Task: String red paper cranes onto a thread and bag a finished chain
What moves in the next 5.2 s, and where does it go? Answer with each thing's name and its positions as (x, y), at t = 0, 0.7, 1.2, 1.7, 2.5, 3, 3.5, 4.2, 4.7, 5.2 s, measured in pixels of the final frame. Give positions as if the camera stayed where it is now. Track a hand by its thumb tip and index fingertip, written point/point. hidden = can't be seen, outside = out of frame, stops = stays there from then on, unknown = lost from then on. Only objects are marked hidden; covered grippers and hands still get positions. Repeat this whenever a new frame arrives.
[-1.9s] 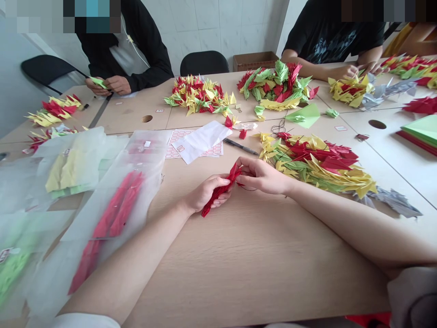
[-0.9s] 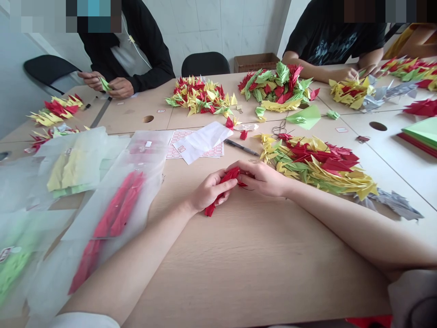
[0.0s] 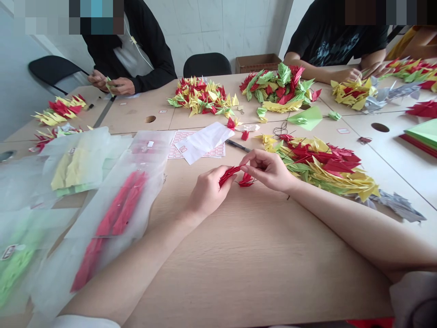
chain of red paper cranes on a thread: (227, 176) (230, 175) (229, 195) (229, 195) (229, 190) (226, 187) (225, 189) (228, 192) (226, 193) (231, 189)
left hand: (236, 177)/(237, 173) (239, 178)/(240, 178) (236, 171)/(246, 193) (238, 172)/(247, 192) (246, 183)/(246, 186) (232, 168)/(239, 180) (231, 168)/(237, 181) (234, 168)/(244, 182) (231, 166)/(240, 174) (218, 194)/(212, 179)
right hand: (242, 169)/(242, 168) (244, 166)/(245, 165) (242, 165)/(241, 171) (241, 164)/(243, 170) (239, 164)/(241, 166) (238, 170)/(235, 169) (243, 159)/(238, 166) (240, 165)/(237, 162) (248, 154)/(240, 156) (253, 171)/(257, 174)

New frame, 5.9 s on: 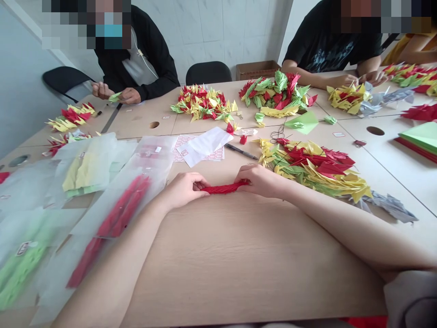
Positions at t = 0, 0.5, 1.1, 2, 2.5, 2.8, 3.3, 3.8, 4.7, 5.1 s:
chain of red paper cranes on a thread: (221, 189) (224, 188) (209, 182) (187, 187) stops
small cluster of red paper cranes: (245, 181) (245, 181) (245, 181) (250, 185) (249, 184) (246, 184) (243, 179) (233, 172) (236, 178) (245, 181)
left hand: (211, 194)/(210, 190) (223, 193)/(222, 188) (198, 187)/(208, 178) (221, 178)/(227, 167) (243, 192)/(246, 176) (245, 193)/(246, 176) (241, 176)/(242, 177) (235, 172)/(236, 173) (244, 184)/(241, 177) (243, 183)/(249, 182)
right hand: (239, 188)/(235, 187) (233, 190)/(229, 187) (244, 167)/(238, 168) (260, 183)/(258, 187) (258, 183)/(251, 183) (254, 182)/(251, 186) (245, 168)/(244, 166) (243, 176)/(245, 177) (247, 156)/(249, 158) (255, 148)/(255, 150)

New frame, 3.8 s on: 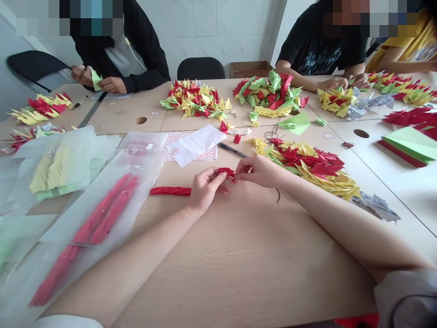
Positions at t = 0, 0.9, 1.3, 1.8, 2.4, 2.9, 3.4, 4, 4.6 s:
small cluster of red paper cranes: (227, 173) (229, 180) (239, 183) (230, 181) (230, 175) (228, 174) (257, 157) (240, 175) (239, 177)
left hand: (229, 173)/(229, 173) (238, 186)/(235, 178) (237, 185)/(243, 183) (237, 186)/(233, 176) (226, 176)/(225, 179) (234, 180)/(229, 168) (225, 175)/(225, 175) stops
right hand: (237, 177)/(239, 178) (242, 156)/(243, 159) (250, 148)/(250, 150) (238, 166)/(238, 168) (247, 142)/(251, 149) (237, 161)/(240, 167) (250, 159)/(256, 164) (230, 178)/(230, 176) (227, 180)/(227, 176)

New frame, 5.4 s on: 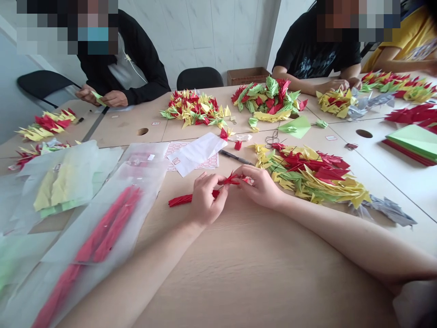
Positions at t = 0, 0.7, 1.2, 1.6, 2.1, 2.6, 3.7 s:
small cluster of red paper cranes: (244, 180) (237, 188) stops

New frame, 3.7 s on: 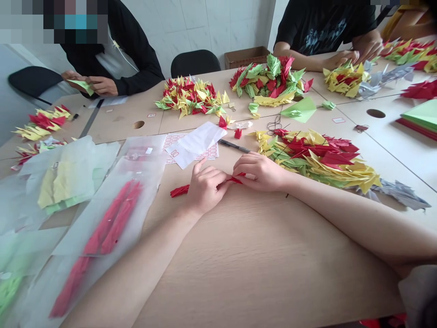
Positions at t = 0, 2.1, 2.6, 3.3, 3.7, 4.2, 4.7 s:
left hand: (231, 179)/(231, 182) (220, 169)/(221, 177) (223, 170)/(224, 174) (225, 170)/(228, 169) (225, 172)/(230, 172) stops

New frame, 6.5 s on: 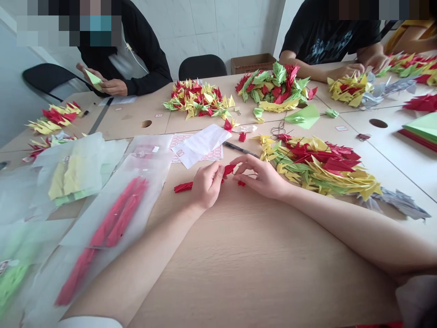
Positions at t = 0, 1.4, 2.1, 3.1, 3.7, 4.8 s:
chain of red paper cranes on a thread: (185, 187) (220, 195) (231, 178) (231, 178) (231, 177) (218, 195)
small cluster of red paper cranes: (241, 183) (241, 183) (257, 177) (258, 177) (256, 177) (255, 172)
left hand: (225, 168)/(226, 178) (238, 176)/(242, 188) (238, 182)/(235, 187) (239, 183)/(234, 189) (240, 179)/(240, 182) (230, 171)/(235, 184)
right hand: (237, 176)/(232, 164) (243, 160)/(245, 167) (243, 156)/(247, 163) (243, 158)/(243, 166) (244, 161)/(243, 168) (248, 155)/(248, 160)

